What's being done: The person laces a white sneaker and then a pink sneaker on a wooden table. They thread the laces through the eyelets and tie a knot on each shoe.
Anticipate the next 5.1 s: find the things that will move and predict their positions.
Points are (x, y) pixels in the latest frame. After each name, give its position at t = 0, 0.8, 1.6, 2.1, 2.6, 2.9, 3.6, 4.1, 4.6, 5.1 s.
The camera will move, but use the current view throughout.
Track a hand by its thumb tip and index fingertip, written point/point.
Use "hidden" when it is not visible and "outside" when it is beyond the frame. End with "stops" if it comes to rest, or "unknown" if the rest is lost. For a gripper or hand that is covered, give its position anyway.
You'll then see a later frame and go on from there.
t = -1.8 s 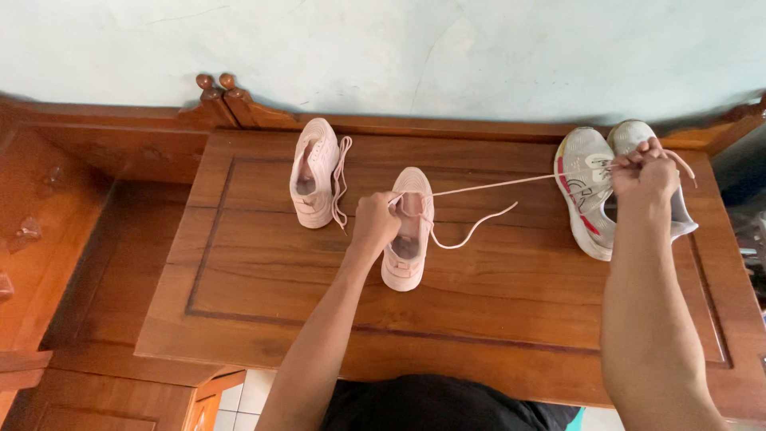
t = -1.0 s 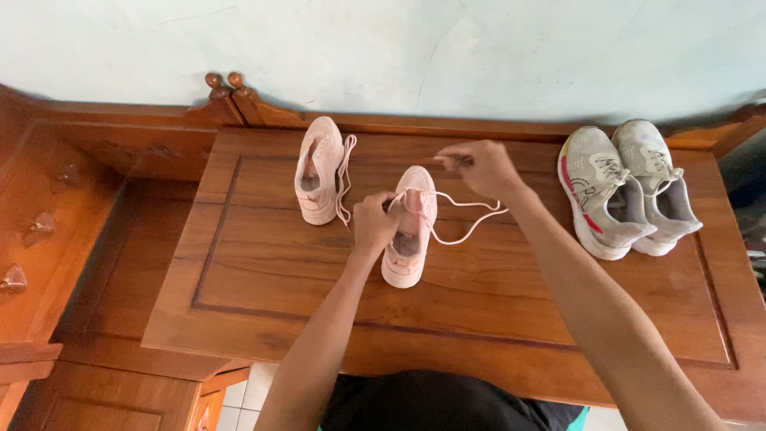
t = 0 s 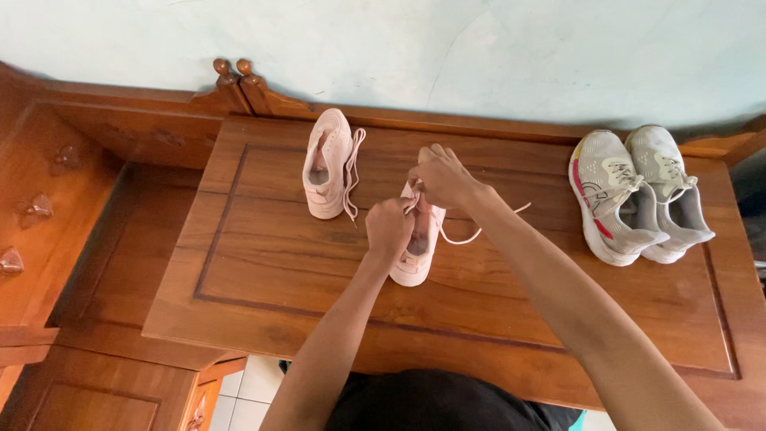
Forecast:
pink shoelace: (442, 221) (437, 214) (439, 206) (445, 193) (443, 209) (435, 197) (436, 199) (434, 201) (435, 202) (446, 207)
left hand: (411, 206)/(415, 199) (409, 201)/(409, 189) (412, 196)/(410, 188) (407, 198)/(406, 185) (409, 197)/(412, 186) (413, 195)/(411, 190) (416, 197)/(413, 181) stops
right hand: (419, 191)/(415, 188) (423, 189)/(411, 177) (423, 200)/(429, 201) (521, 190)/(525, 199) (466, 204)/(463, 208) (418, 202)/(431, 208) (429, 205)/(431, 204) (430, 206)/(431, 205) (436, 208)/(435, 209) (472, 219)/(470, 217)

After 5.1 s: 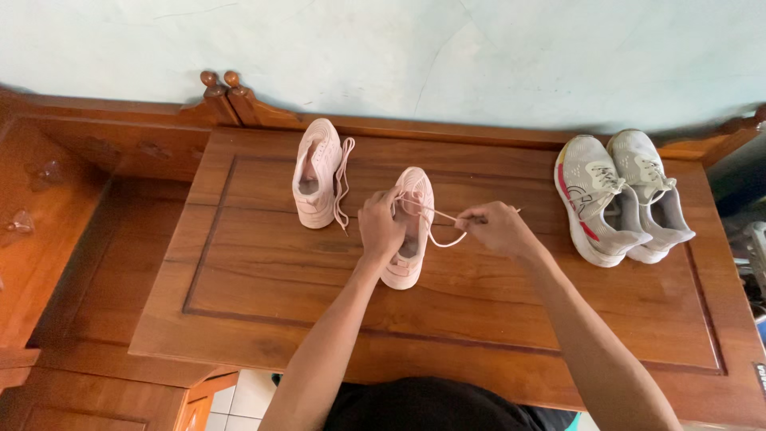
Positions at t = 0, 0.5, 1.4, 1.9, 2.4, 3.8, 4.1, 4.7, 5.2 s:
pink shoelace: (434, 213) (448, 216) (435, 232) (437, 232) (437, 243) (428, 233) stops
right hand: (460, 225)/(458, 223) (504, 236)/(503, 237) (407, 206)/(407, 201) (424, 213)/(421, 212) (455, 262)/(452, 266) (410, 197)/(411, 199) (409, 197)/(411, 201) (405, 200)/(410, 199) (408, 200)/(402, 198)

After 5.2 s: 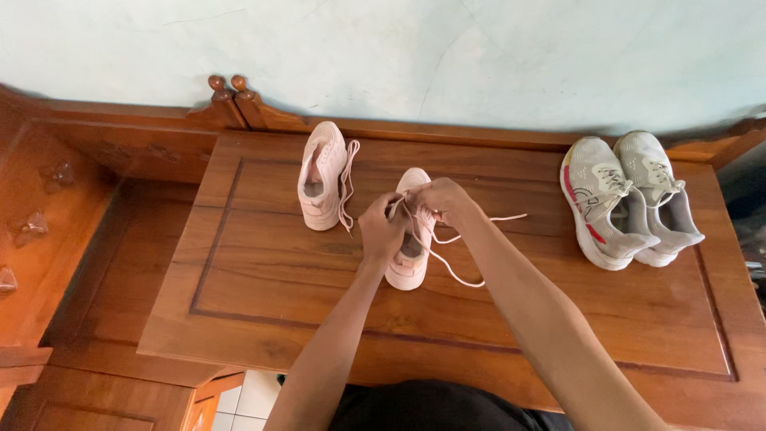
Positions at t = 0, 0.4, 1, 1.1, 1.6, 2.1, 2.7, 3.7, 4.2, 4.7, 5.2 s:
pink shoelace: (431, 235) (430, 235) (432, 236) (432, 236) (433, 235) (441, 244) (434, 228) (450, 198) (452, 197) (462, 223) (459, 221)
left hand: (401, 206)/(399, 195) (401, 206)/(399, 194) (407, 206)/(403, 196) (407, 207)/(404, 196) (404, 207)/(403, 195) (406, 208)/(408, 197) (405, 206)/(406, 195) (401, 209)/(404, 196) (401, 208)/(404, 194) (413, 203)/(406, 187) (430, 220)/(418, 203)
right hand: (412, 202)/(407, 200) (408, 203)/(405, 202) (415, 187)/(411, 196) (415, 188)/(413, 194) (419, 185)/(419, 192) (436, 193)/(431, 205) (454, 204)/(451, 209) (612, 179)/(591, 178) (672, 167)/(667, 156) (509, 183)/(502, 184) (451, 201)/(451, 198)

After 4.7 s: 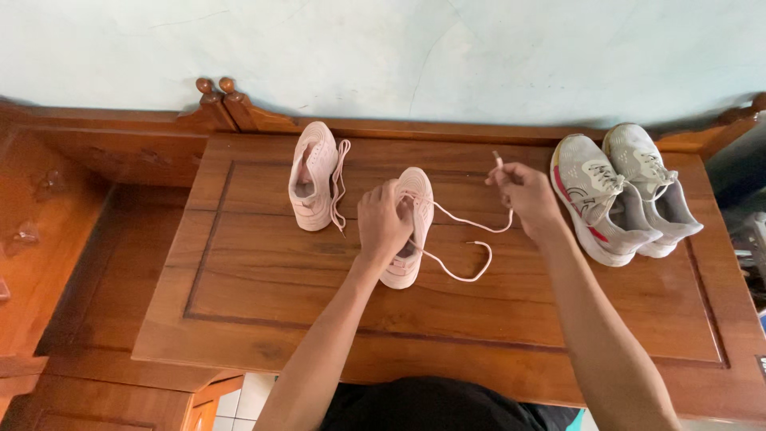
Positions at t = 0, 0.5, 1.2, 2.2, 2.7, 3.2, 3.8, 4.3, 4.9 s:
pink sneaker: (407, 229) (408, 227) (406, 226) (405, 225) (407, 223) (414, 220) (420, 222) stops
pink shoelace: (454, 220) (450, 218) (442, 231) (437, 231) (430, 227) (413, 210) (422, 212) (418, 211) (450, 194)
left hand: (404, 202)/(397, 185) (421, 217)/(409, 201) (414, 218)/(417, 214) (414, 198)/(417, 199) (410, 194)/(406, 194) (357, 167)/(362, 146) (368, 184)/(374, 179) (374, 167)/(379, 161) (449, 194)/(435, 156)
right hand: (499, 179)/(493, 180) (442, 198)/(442, 195) (431, 203)/(432, 202) (422, 201)/(425, 187) (415, 199)/(439, 187) (429, 200)/(445, 180) (442, 203)/(453, 183) (429, 203)/(425, 176) (494, 136)/(482, 147)

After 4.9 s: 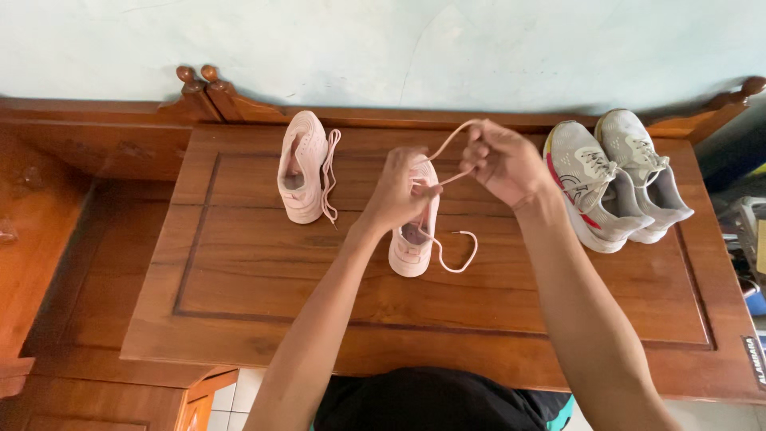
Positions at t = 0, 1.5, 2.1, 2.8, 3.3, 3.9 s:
pink shoelace: (442, 186) (440, 211) (431, 221) stops
left hand: (440, 186)/(426, 147) (404, 204)/(400, 204) (401, 204)/(399, 205) (397, 207)/(399, 203) (400, 212)/(398, 208) (400, 208)/(405, 202)
right hand: (485, 126)/(474, 137) (442, 163)/(441, 159) (410, 187)/(405, 180) (416, 185)/(414, 178) (423, 178)/(416, 173) (407, 189)/(405, 190)

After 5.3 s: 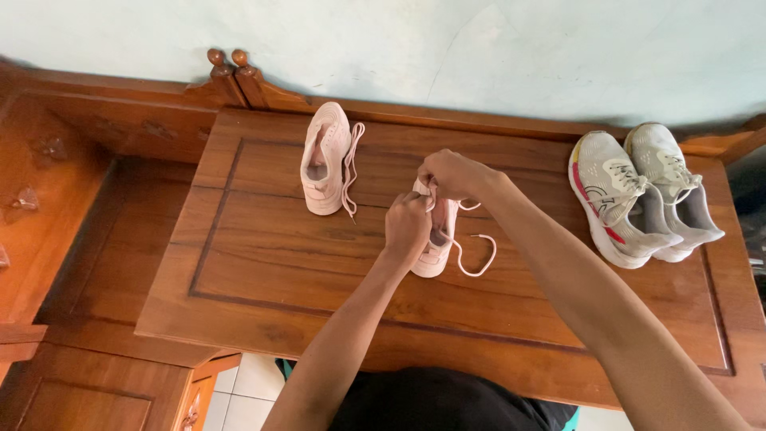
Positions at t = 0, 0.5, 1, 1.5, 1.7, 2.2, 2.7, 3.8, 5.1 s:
pink sneaker: (434, 220) (431, 217) (435, 216) (434, 214) (432, 210) (416, 202) (417, 202) (418, 210) (419, 211)
pink shoelace: (455, 215) (454, 215) (455, 229) (453, 210) (455, 207) (453, 204) (450, 220) (443, 219) (434, 220)
left hand: (425, 206)/(430, 202) (424, 197)/(417, 185) (425, 194)/(419, 179) (425, 194)/(419, 178) (421, 197)/(416, 178) (403, 188)/(399, 165) (403, 190)/(406, 171) (403, 196)/(403, 180) (401, 197)/(401, 177)
right hand: (441, 190)/(437, 188) (436, 186)/(423, 183) (432, 200)/(432, 200) (455, 203)/(450, 195) (492, 205)/(487, 211) (556, 212)/(548, 224) (496, 207)/(488, 200) (428, 189)/(439, 198) (431, 205)/(429, 197)

